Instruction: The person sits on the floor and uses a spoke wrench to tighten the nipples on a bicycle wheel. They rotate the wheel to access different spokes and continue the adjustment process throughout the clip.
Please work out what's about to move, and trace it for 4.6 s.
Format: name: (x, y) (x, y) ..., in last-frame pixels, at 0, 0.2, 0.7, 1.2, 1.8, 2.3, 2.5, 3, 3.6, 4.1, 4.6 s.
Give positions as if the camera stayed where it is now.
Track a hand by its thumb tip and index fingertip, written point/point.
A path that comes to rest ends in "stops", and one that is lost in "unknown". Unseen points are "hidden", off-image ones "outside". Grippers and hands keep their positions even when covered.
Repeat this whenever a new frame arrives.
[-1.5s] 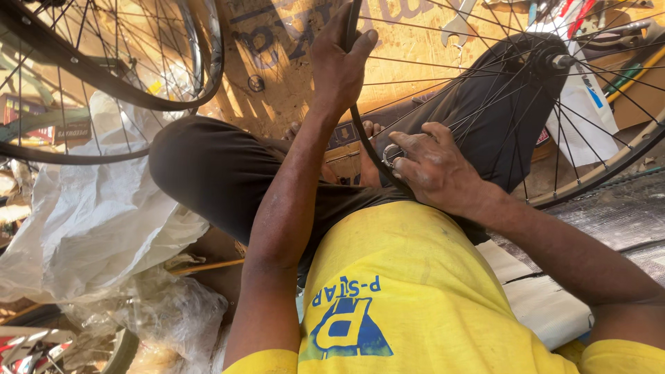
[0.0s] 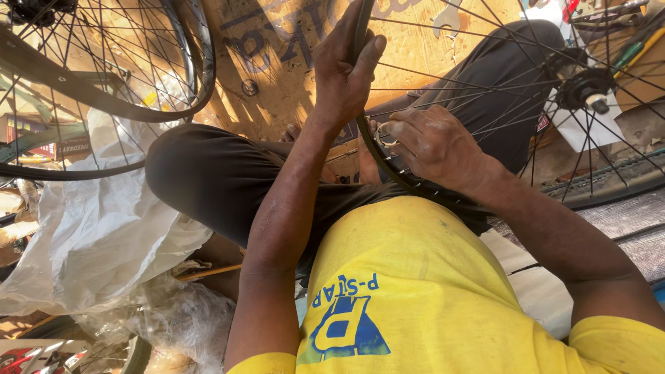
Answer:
black spoked bicycle wheel: (572, 79) (583, 83) (570, 76) (566, 72) (572, 71) (561, 60) (554, 67) (550, 67) (548, 69) (550, 61) (538, 70)
round metal spoke wrench: (387, 135) (396, 136) (400, 144) (391, 147) (398, 146) (387, 148) (385, 147) (383, 148) (378, 150) (382, 148) (382, 159)
left hand: (380, 42)/outside (405, 41)/outside (401, 34)/(386, 15) (391, 28)/(380, 4) (397, 26)/outside (381, 19)/outside (375, 23)/outside (380, 27)/outside (376, 29)/outside (373, 6)/outside (374, 37)/outside
right hand: (393, 145)/(390, 129) (405, 138)/(407, 130) (407, 156)/(400, 132) (400, 150)/(398, 140) (402, 158)/(394, 135) (390, 154)/(381, 138) (397, 164)/(388, 152) (393, 162)/(382, 149) (390, 151)/(379, 133) (399, 162)/(392, 152) (380, 154)/(379, 147)

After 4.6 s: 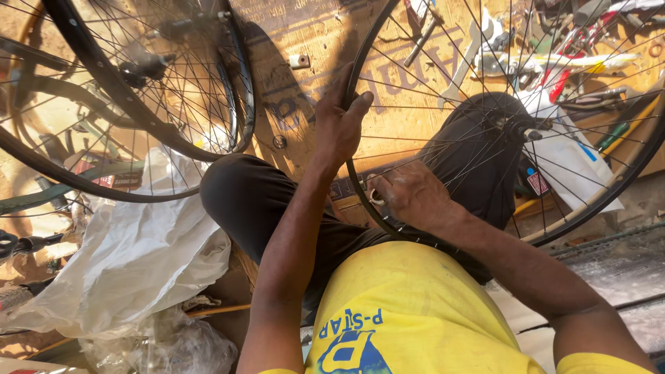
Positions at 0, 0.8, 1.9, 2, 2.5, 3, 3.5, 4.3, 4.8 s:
black spoked bicycle wheel: (511, 125) (492, 106) (499, 89) (499, 91) (499, 89) (504, 88) (507, 95) (511, 117) (516, 116)
round metal spoke wrench: (377, 195) (359, 184) (368, 175) (371, 175) (364, 176) (380, 168) (367, 171) (373, 184) (377, 184)
left hand: (371, 93)/(351, 57) (347, 71)/(324, 41) (349, 65)/(339, 40) (348, 64)/(339, 43) (347, 67)/(336, 42) (354, 72)/(340, 43) (356, 83)/(341, 49) (365, 84)/(360, 67) (368, 84)/(368, 63)
right hand: (375, 191)/(374, 184) (361, 192)/(351, 169) (376, 186)/(378, 174) (373, 185)/(371, 168) (368, 179)/(362, 166) (388, 172)/(386, 166) (375, 170)/(368, 161) (385, 199)/(376, 183) (388, 198)/(381, 176)

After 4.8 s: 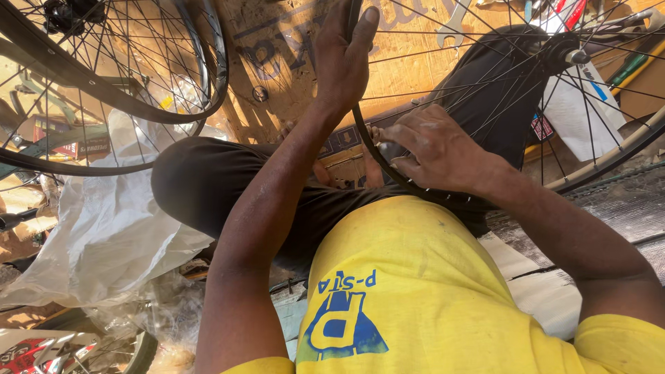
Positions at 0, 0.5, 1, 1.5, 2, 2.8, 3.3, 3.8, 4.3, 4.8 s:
black spoked bicycle wheel: (554, 52) (552, 52) (550, 55) (537, 45) (532, 48) (536, 52) (537, 65) (524, 60) (538, 57) (540, 54)
round metal spoke wrench: (382, 143) (387, 148) (390, 152) (386, 152) (382, 157) (384, 162) (385, 160) (381, 151) (389, 144) (390, 146)
left hand: (370, 18)/outside (371, 18)/outside (380, 19)/outside (366, 9)/(361, 5) (354, 27)/(349, 11) (349, 44)/(348, 28) (379, 21)/outside (372, 16)/outside (380, 7)/outside (357, 3)/outside
right hand: (395, 160)/(386, 135) (393, 153)/(385, 132) (392, 160)/(387, 141) (397, 160)/(382, 137) (385, 174)/(370, 138) (390, 174)/(380, 149) (390, 154)/(387, 145) (379, 148)/(383, 139) (399, 153)/(394, 141) (393, 160)/(379, 128)

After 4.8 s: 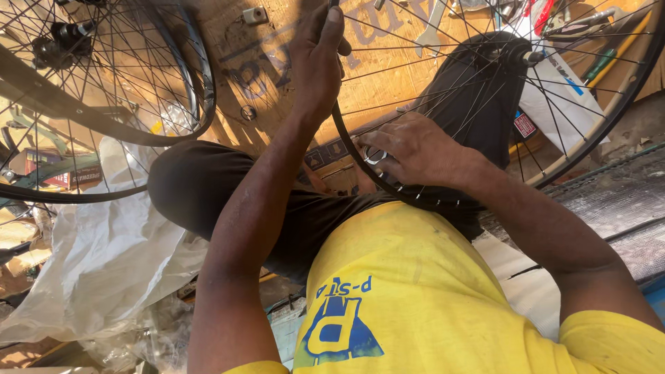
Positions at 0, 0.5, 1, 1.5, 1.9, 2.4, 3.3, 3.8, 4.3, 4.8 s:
black spoked bicycle wheel: (512, 56) (514, 31) (512, 38) (518, 57) (516, 56) (515, 46) (512, 59) (512, 47) stops
left hand: (332, 17)/outside (324, 36)/(339, 38) (325, 37)/(336, 32) (346, 17)/(357, 38) (344, 16)/(351, 4) (341, 22)/(344, 0) (340, 22)/(341, 3) (332, 20)/outside (332, 21)/(340, 8) (332, 24)/(342, 16)
right hand: (379, 167)/(363, 136) (384, 170)/(366, 142) (384, 179)/(363, 147) (389, 164)/(371, 140) (387, 159)/(377, 149) (392, 149)/(379, 144) (384, 142)/(381, 137) (386, 154)/(385, 147) (371, 154)/(377, 145) (386, 152)/(381, 146)

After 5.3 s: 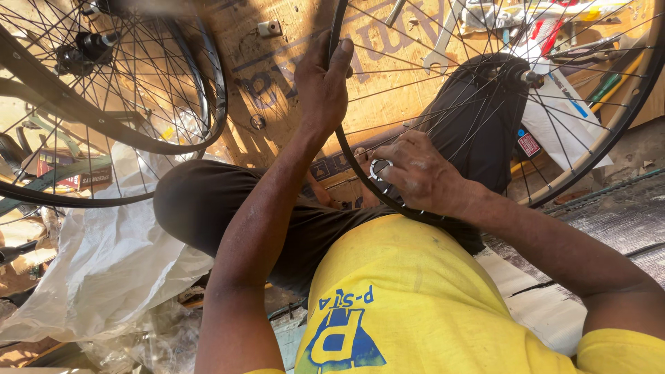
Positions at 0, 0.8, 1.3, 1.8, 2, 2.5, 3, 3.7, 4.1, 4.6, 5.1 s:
round metal spoke wrench: (380, 170) (381, 172) (370, 161) (381, 171) (397, 165) (368, 164) (375, 169) (381, 177) stops
left hand: (347, 44)/(346, 31) (353, 46)/(350, 31) (347, 47)/(344, 31) (347, 47)/(343, 28) (346, 47)/(341, 25) (341, 45)/(341, 30) (345, 56)/(338, 33) (346, 50)/(344, 42) (346, 49)/(348, 45) (344, 48)/(344, 32) (347, 48)/(347, 35)
right hand: (384, 176)/(384, 173) (383, 185)/(377, 156) (371, 167)/(377, 165) (393, 176)/(383, 173) (403, 171)/(401, 166) (374, 168)/(366, 155) (381, 180)/(370, 154) (385, 181)/(387, 170) (381, 183)/(382, 170) (383, 177)/(381, 167) (379, 185)/(384, 180)

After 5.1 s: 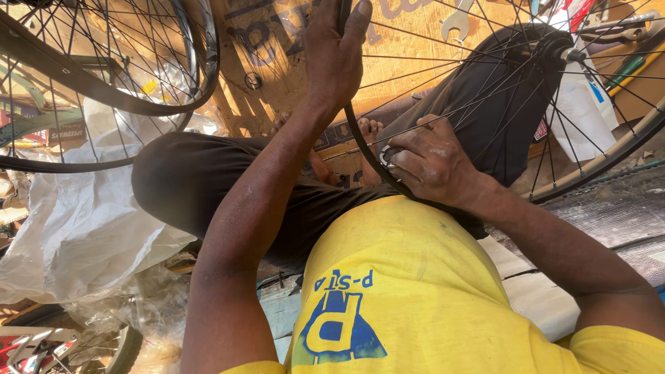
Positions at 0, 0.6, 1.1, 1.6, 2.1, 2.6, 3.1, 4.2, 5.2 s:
black spoked bicycle wheel: (551, 50) (542, 50) (536, 53) (537, 53) (546, 50) (542, 48) (537, 49) (538, 48) (537, 33)
round metal spoke wrench: (389, 156) (385, 157) (381, 157) (383, 160) (384, 156) (396, 133) (384, 156) stops
left hand: (362, 10)/outside (357, 6)/(356, 13) (352, 8)/outside (352, 12)/outside (358, 6)/outside (352, 13)/(353, 1) (361, 5)/(358, 3) (357, 13)/outside outside
right hand: (388, 165)/(394, 160) (391, 176)/(380, 148) (392, 162)/(392, 157) (390, 170)/(377, 146) (391, 158)/(393, 152) (414, 139)/(407, 133) (393, 142)/(386, 135) (394, 147)/(389, 137) (395, 165)/(373, 135)

